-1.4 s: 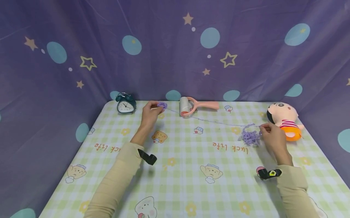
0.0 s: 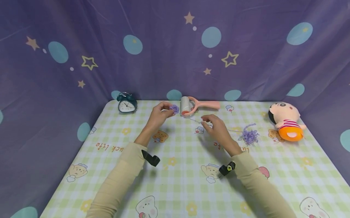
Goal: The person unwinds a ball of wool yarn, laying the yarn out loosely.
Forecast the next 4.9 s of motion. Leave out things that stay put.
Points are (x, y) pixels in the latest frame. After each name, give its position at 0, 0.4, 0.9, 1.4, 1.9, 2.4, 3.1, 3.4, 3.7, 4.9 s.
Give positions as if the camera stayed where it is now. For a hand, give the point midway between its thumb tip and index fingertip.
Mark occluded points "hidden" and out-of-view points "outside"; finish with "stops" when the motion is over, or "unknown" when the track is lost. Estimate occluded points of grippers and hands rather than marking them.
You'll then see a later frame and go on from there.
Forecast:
purple wool yarn: (174, 109) (175, 109) (170, 108) (170, 107) (172, 109) (173, 113) (169, 112) (166, 111) (164, 109) (168, 109)
left hand: (169, 108) (170, 109) (165, 107) (164, 107) (166, 108) (168, 110) (164, 109) (162, 108) (157, 107) (162, 107)
right hand: (198, 120) (189, 125) (206, 119) (222, 114) (236, 110) (246, 107) (259, 108) (266, 109) (272, 112) (255, 128)

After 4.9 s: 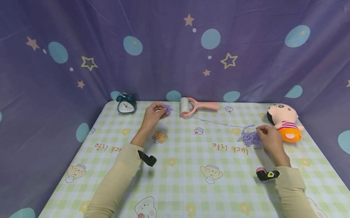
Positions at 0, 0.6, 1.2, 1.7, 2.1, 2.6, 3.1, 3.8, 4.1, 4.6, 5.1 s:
purple wool yarn: (167, 110) (174, 112) (179, 115) (178, 116) (177, 114) (175, 114) (174, 114) (171, 114) (171, 113) (170, 117) (166, 115)
left hand: (162, 107) (169, 110) (174, 113) (172, 113) (170, 112) (169, 112) (168, 112) (165, 112) (165, 112) (166, 114) (161, 112)
right hand: (254, 129) (232, 116) (191, 123) (198, 117) (208, 114) (217, 110) (234, 106) (260, 106) (269, 107) (275, 108) (282, 108)

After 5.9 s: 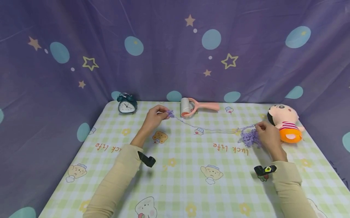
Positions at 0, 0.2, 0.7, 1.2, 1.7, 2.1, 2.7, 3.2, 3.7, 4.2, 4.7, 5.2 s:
right hand: (253, 125) (249, 126) (244, 119) (222, 117) (198, 123) (185, 128) (193, 122) (209, 116) (224, 112) (234, 111) (243, 111) (258, 113)

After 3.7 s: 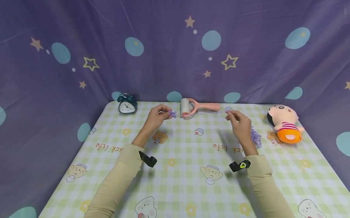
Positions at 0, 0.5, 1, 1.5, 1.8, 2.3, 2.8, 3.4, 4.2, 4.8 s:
right hand: (224, 112) (234, 111) (243, 111) (258, 113) (265, 114) (258, 121) (252, 124) (230, 116) (190, 126) (202, 121)

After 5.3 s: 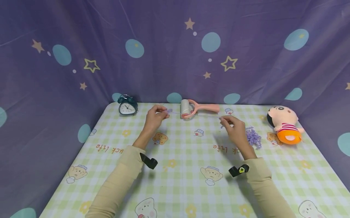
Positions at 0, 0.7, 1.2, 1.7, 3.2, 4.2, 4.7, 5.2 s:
purple wool yarn: (169, 112) (169, 112) (168, 113) (167, 113) (177, 117) (187, 118) (204, 118) (220, 121)
left hand: (163, 110) (163, 110) (161, 110) (160, 109) (168, 111) (173, 112) (190, 115) (202, 120)
right hand: (217, 118) (241, 116) (255, 116) (262, 121) (196, 128) (217, 123) (238, 122) (253, 124)

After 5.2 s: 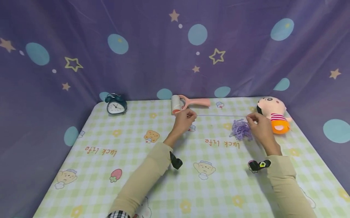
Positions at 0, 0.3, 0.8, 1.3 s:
purple wool yarn: (211, 116) (217, 121) (224, 129) (226, 130)
left hand: (192, 115) (197, 120) (198, 127) (200, 130)
right hand: (244, 117) (246, 122) (246, 125) (247, 125)

